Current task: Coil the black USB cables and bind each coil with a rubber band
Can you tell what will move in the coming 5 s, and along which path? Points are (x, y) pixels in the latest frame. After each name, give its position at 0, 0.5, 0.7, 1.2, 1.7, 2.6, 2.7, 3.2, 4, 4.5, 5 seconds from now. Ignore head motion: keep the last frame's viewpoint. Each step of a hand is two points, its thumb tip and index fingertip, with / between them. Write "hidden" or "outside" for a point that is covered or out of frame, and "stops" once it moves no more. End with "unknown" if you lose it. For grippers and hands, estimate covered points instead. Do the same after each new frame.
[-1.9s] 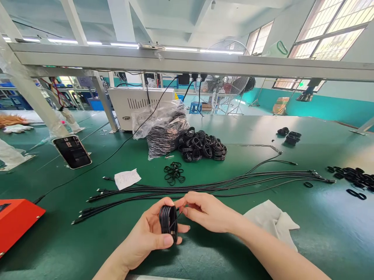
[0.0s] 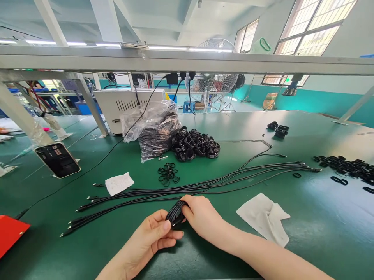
black USB cable: (176, 213) (174, 215) (174, 215) (175, 215) (178, 212) (173, 212) (174, 212) (176, 214) (177, 229) (171, 223) (174, 225)
left hand: (173, 220)/(173, 219) (181, 222)/(171, 222) (176, 218)/(165, 222) (175, 219)/(170, 221) (169, 214)/(173, 219) (169, 207)/(172, 199) (167, 206)/(173, 199) (169, 210)/(174, 199) (186, 248)/(185, 225) (184, 235)/(179, 203) (186, 238)/(183, 208)
right hand: (186, 205)/(179, 209) (187, 207)/(184, 211) (186, 209)/(184, 210) (183, 209)/(177, 211) (188, 204)/(180, 202) (176, 217)/(176, 210) (174, 223)/(174, 215) (173, 229)/(176, 215) (181, 219)/(171, 213) (182, 224)/(178, 210) (183, 232)/(184, 229)

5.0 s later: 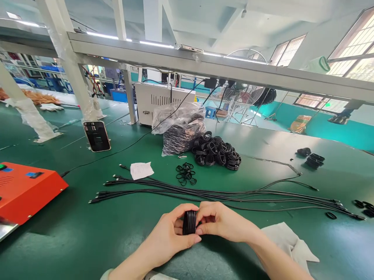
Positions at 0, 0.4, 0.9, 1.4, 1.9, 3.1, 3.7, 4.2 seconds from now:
black USB cable: (189, 222) (187, 218) (189, 226) (190, 213) (187, 215) (186, 219) (185, 214) (216, 144)
left hand: (201, 240)/(200, 209) (199, 234)/(196, 206) (192, 245)/(195, 205) (196, 229)/(189, 189) (195, 230)/(192, 200) (195, 231)/(196, 213) (182, 205)/(193, 203) (177, 199)/(182, 196)
right hand: (197, 232)/(198, 229) (193, 226)/(198, 232) (199, 205)/(200, 211) (196, 198)/(200, 214) (193, 210)/(197, 221) (182, 252)/(178, 201) (177, 260)/(190, 183) (212, 153)/(221, 139)

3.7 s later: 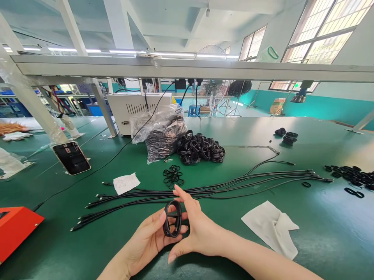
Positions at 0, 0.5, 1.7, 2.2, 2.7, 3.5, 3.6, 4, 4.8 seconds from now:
black USB cable: (172, 219) (198, 143) (198, 140) hidden hidden hidden hidden (145, 242) (141, 247)
left hand: (168, 211)/(179, 207) (165, 205)/(172, 201) unknown
right hand: (169, 268)/(175, 187) (195, 152)/(202, 137) (202, 148)/(203, 136) (220, 143)/(231, 141) (218, 155)/(221, 152) (232, 165)/(227, 166) (228, 159)/(221, 151) (148, 221)/(157, 220) (133, 225)/(149, 224)

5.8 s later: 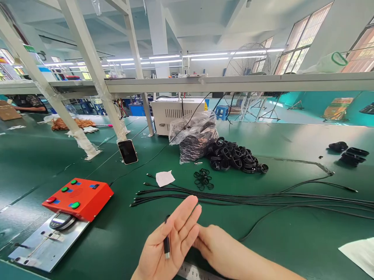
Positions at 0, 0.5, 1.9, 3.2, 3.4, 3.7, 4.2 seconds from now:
black USB cable: (167, 226) (171, 228) (166, 236) (165, 246) (164, 239) (171, 241) (186, 251)
left hand: (174, 216)/(189, 197) (172, 207)/(169, 185) (166, 214)/(176, 200) (168, 219)/(182, 204) (166, 222)/(175, 199) (172, 222)/(180, 206) (196, 256)/(204, 239)
right hand: (192, 236)/(189, 244) (203, 250)/(208, 259) (192, 267)/(196, 272) (187, 248)/(182, 254) (193, 268)/(196, 273) (201, 267)/(204, 272) (195, 236)/(199, 237)

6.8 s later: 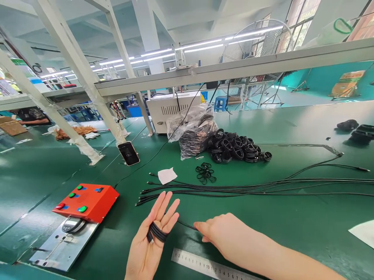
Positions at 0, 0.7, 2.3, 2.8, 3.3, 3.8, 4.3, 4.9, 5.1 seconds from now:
black USB cable: (157, 233) (192, 245) (173, 260) (175, 262) (177, 249) (180, 241) stops
left hand: (151, 210)/(160, 191) (190, 222)/(203, 221) unknown
right hand: (214, 237)/(206, 240) (199, 219)/(205, 224) (184, 277)/(184, 264) (184, 277)/(180, 267) (180, 244)/(186, 248) (181, 232)/(180, 245) (180, 232)/(180, 247) (190, 237)/(198, 252) (188, 235)/(194, 252)

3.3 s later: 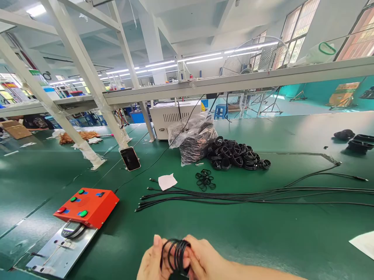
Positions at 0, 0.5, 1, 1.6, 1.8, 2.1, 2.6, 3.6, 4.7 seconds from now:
black USB cable: (176, 257) (179, 249) (180, 249) (181, 251) (181, 250) (179, 247) (182, 251) (182, 253) (184, 247)
left hand: (162, 236)/(173, 243) (166, 236)/(174, 215) (173, 237)/(185, 226) (176, 232)/(182, 232) (174, 232)/(180, 232) (178, 234)/(183, 231) (194, 247)/(180, 224) (185, 239)/(192, 246) (186, 237)/(192, 222)
right hand: (180, 252)/(185, 258) (181, 239)/(179, 254) (179, 240)/(179, 256) (189, 246)/(197, 262) (187, 244)/(193, 262) (185, 241)/(187, 259) (189, 240)/(186, 234) (187, 243)/(189, 246) (191, 241)/(186, 227)

